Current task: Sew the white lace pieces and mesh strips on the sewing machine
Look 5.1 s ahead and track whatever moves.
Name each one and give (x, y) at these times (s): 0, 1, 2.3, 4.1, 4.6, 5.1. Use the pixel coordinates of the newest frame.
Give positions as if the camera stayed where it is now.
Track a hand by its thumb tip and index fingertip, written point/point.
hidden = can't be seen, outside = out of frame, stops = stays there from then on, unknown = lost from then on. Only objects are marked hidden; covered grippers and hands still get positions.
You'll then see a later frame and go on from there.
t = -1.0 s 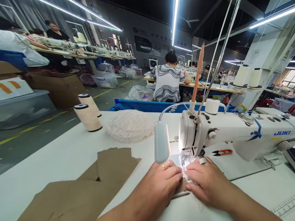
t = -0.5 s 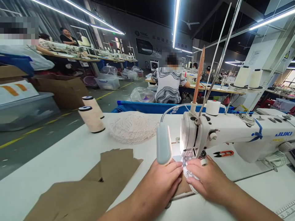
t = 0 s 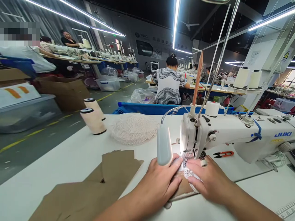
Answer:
white lace piece: (187, 171) (177, 168) (178, 168) (178, 161) (181, 166) (174, 170)
left hand: (176, 175)/(184, 164) (177, 187)/(179, 195) (178, 187)/(186, 191) unknown
right hand: (188, 177)/(186, 170) (193, 180)/(188, 181) (194, 181)/(193, 185) (193, 175)/(188, 172) stops

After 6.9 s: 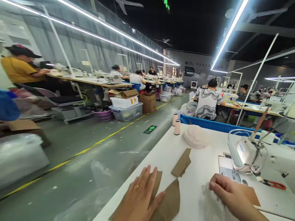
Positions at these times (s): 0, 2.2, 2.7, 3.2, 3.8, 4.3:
stack of white lace pieces: (196, 137) (198, 138) (205, 161) (222, 210) stops
red and black thread snips: (274, 184) (274, 184) (274, 184) (275, 182) outside outside
right hand: (208, 182)/(213, 194) (211, 135)/(213, 134) (254, 192)/(249, 194) (277, 182)/(274, 188) outside outside

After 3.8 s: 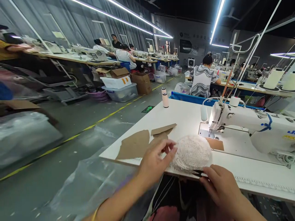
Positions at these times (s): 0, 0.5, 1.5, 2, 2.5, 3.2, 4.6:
red and black thread snips: (203, 174) (189, 172) (199, 172) (195, 175) (194, 176) hidden hidden
left hand: (177, 150)/(174, 148) (179, 172)/(179, 180) (187, 177)/(190, 183) (183, 177)/(187, 177) (177, 181)/(181, 185) (167, 172)/(171, 172) (166, 171)/(170, 175)
right hand: (204, 175)/(202, 176) (191, 172)/(192, 179) (201, 175)/(202, 179) (201, 175)/(200, 181) (197, 178)/(198, 185) (182, 170)/(179, 176) (181, 168)/(179, 177)

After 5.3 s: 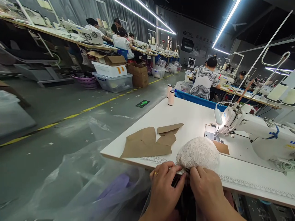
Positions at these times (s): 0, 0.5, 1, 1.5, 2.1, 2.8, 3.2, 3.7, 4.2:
red and black thread snips: (188, 171) (188, 174) (189, 177) (187, 175) (184, 172) (185, 175) (184, 169) (180, 164) (187, 176)
left hand: (179, 170)/(181, 170) (177, 174)/(180, 178) (177, 176)/(181, 176) (174, 176)/(175, 176) (170, 173)/(173, 173) (174, 167)/(174, 162) (173, 164)/(175, 166) (170, 170)/(175, 173) (174, 163)/(177, 164)
right hand: (194, 171)/(194, 180) (190, 171)/(191, 181) (194, 176)/(193, 185) (192, 183)/(193, 193) (191, 171)/(188, 181) (189, 177)/(189, 185) (191, 169)/(189, 177) (186, 165)/(184, 174) (190, 176)/(189, 182)

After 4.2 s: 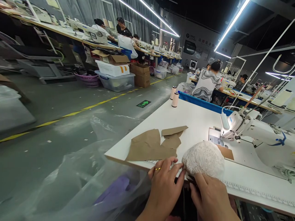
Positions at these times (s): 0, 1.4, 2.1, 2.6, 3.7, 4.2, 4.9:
red and black thread snips: (193, 180) (211, 189) (198, 183) (189, 179) hidden hidden (207, 188)
left hand: (180, 167)/(182, 167) (178, 179)/(181, 180) (178, 169)/(179, 171) (180, 170)/(181, 169) (178, 175)/(179, 179) (178, 175)/(179, 180) (181, 185)/(181, 198)
right hand: (196, 181)/(195, 187) (212, 192)/(213, 201) (192, 185)/(190, 185) (191, 184)/(188, 172) (190, 177)/(190, 181) (191, 179)/(189, 182) (211, 193)/(206, 192)

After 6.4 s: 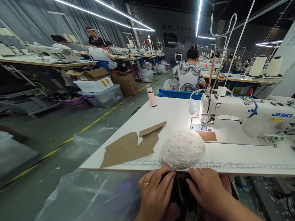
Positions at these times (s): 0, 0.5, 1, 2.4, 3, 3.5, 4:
stack of white lace pieces: (183, 149) (183, 149) (183, 149) (184, 144) (184, 143) (183, 145) (183, 146)
red and black thread snips: (187, 175) (180, 174) (206, 168) (199, 159) (198, 158) (205, 156) (206, 154)
left hand: (169, 175)/(174, 172) (173, 180)/(176, 177) unknown
right hand: (191, 178)/(190, 182) (187, 176)/(186, 183) (206, 169)/(207, 174) (204, 159)/(206, 162) (204, 157)/(204, 162) (207, 157)/(209, 161) (207, 156)/(210, 159)

